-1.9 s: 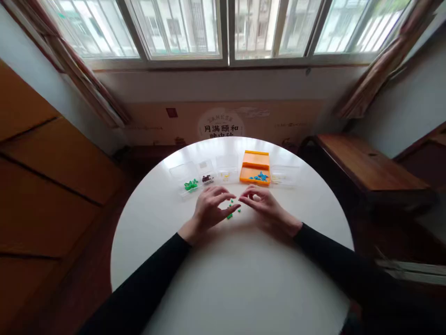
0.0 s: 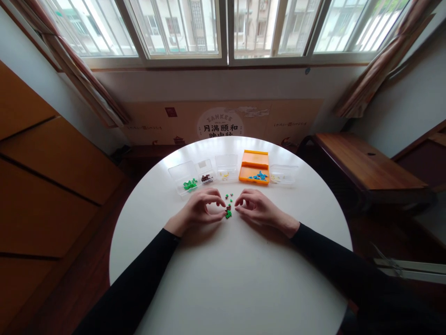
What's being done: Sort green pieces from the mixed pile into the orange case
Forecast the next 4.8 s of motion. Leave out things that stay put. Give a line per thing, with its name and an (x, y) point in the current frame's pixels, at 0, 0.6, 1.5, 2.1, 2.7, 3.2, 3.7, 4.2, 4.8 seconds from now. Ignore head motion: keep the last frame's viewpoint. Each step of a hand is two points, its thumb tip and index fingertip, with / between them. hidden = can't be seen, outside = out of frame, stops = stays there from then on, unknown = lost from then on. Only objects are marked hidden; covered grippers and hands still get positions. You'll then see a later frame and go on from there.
small brown piece: (226, 211) (224, 211) (226, 211) (209, 184) (204, 178) hidden hidden hidden hidden
left hand: (226, 213)/(226, 210) (225, 214)/(229, 213) (227, 211)/(225, 212) (206, 183)/(206, 184) (200, 177)/(201, 177) (225, 213)/(226, 211) (229, 211)/(229, 211) (235, 202)/(235, 206) (235, 205)/(235, 203)

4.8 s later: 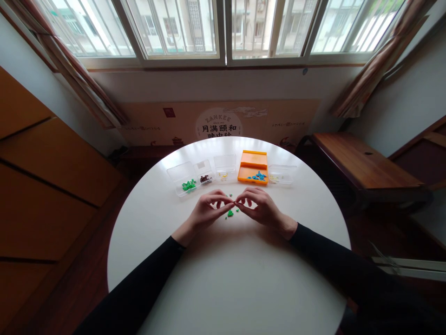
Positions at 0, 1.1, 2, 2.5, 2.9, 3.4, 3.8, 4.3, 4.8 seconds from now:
small brown piece: (235, 204) (200, 176) hidden hidden hidden hidden hidden hidden hidden
small brown piece: hidden (228, 207) (229, 208) (232, 205) (233, 205) (232, 203) (233, 203) (222, 188) (207, 177)
left hand: (234, 206)/(234, 204) (198, 177)/(198, 178) (228, 209)/(229, 208) (231, 206)/(232, 205) (232, 207)/(234, 206) (232, 204)/(233, 206) (233, 205)/(234, 202) (220, 190)/(221, 189) (204, 178)/(204, 179)

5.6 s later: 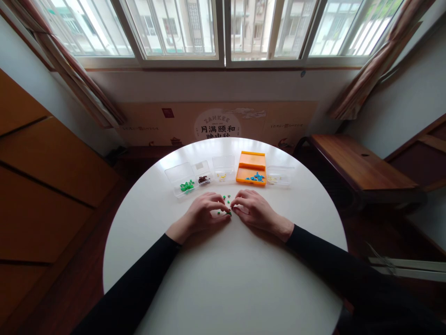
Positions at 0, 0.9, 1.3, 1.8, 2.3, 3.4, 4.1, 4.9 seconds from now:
small brown piece: (231, 209) (234, 209) (232, 209) (232, 206) (229, 204) (205, 180) hidden hidden
left hand: (230, 217)/(229, 215) (224, 213)/(224, 214) (226, 214)/(226, 213) (230, 208)/(230, 210) (230, 206)/(229, 206) (205, 182)/(205, 184) (226, 206)/(225, 209) (228, 206)/(227, 208)

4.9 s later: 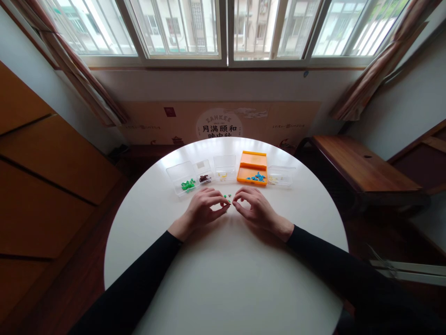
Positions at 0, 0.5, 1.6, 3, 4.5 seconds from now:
small brown piece: (229, 204) (205, 179) hidden hidden hidden
small brown piece: (224, 199) (224, 199) (224, 198) (214, 186) (227, 195)
left hand: (228, 205)/(228, 206) (202, 180)/(202, 182) (224, 200)/(221, 201) (212, 186)/(213, 188) (226, 196)/(226, 196)
right hand: (234, 203)/(235, 205) (234, 206)/(235, 208) (230, 197)/(228, 195) (232, 197)/(231, 197) (227, 195)/(230, 199)

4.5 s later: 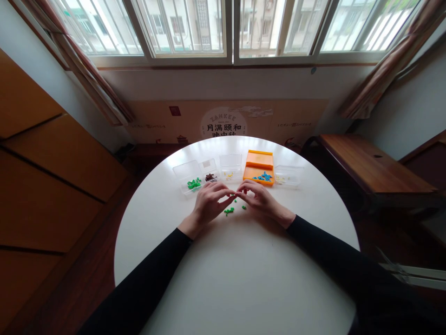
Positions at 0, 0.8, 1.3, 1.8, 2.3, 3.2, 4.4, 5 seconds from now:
small brown piece: (236, 195) (214, 178) (212, 178) hidden hidden hidden hidden hidden
small green piece: hidden (226, 212) (226, 212) (226, 212) (228, 210) (232, 199) (217, 187) (193, 184)
left hand: (235, 195)/(234, 196) (212, 178)/(212, 180) (210, 180)/(212, 181) (229, 216)/(227, 208) (229, 210)/(226, 211) (231, 201)/(230, 201) (217, 186)/(215, 189) (191, 182)/(190, 185)
right hand: (236, 194)/(239, 198) (239, 196)/(238, 198) (241, 197)/(239, 198) (247, 208)/(243, 205) (245, 207)/(244, 207) (241, 197)/(241, 199) (241, 197)/(242, 201) (243, 204)/(243, 207)

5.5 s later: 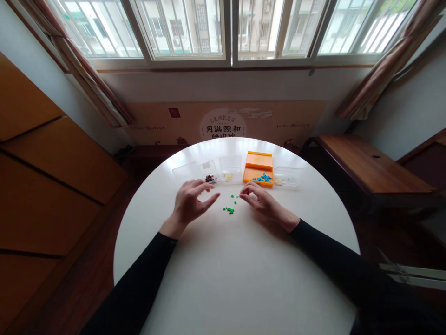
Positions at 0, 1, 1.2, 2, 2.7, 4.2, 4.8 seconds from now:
small green piece: (240, 195) (236, 199) (225, 195) (194, 183) (194, 182) hidden hidden
small green piece: hidden hidden hidden (232, 211) (233, 211) (232, 201) (228, 198)
left hand: (218, 193)/(213, 191) (234, 202)/(234, 203) (223, 195)/(223, 197) (192, 184)/(193, 187) (192, 182)/(192, 186) (231, 203)/(231, 203) (227, 200)/(227, 201)
right hand: (240, 196)/(242, 200) (239, 199)/(239, 204) (238, 204)/(236, 205) (236, 212)/(234, 211) (236, 211)/(236, 212) (234, 205)/(235, 206) (236, 207)/(237, 208)

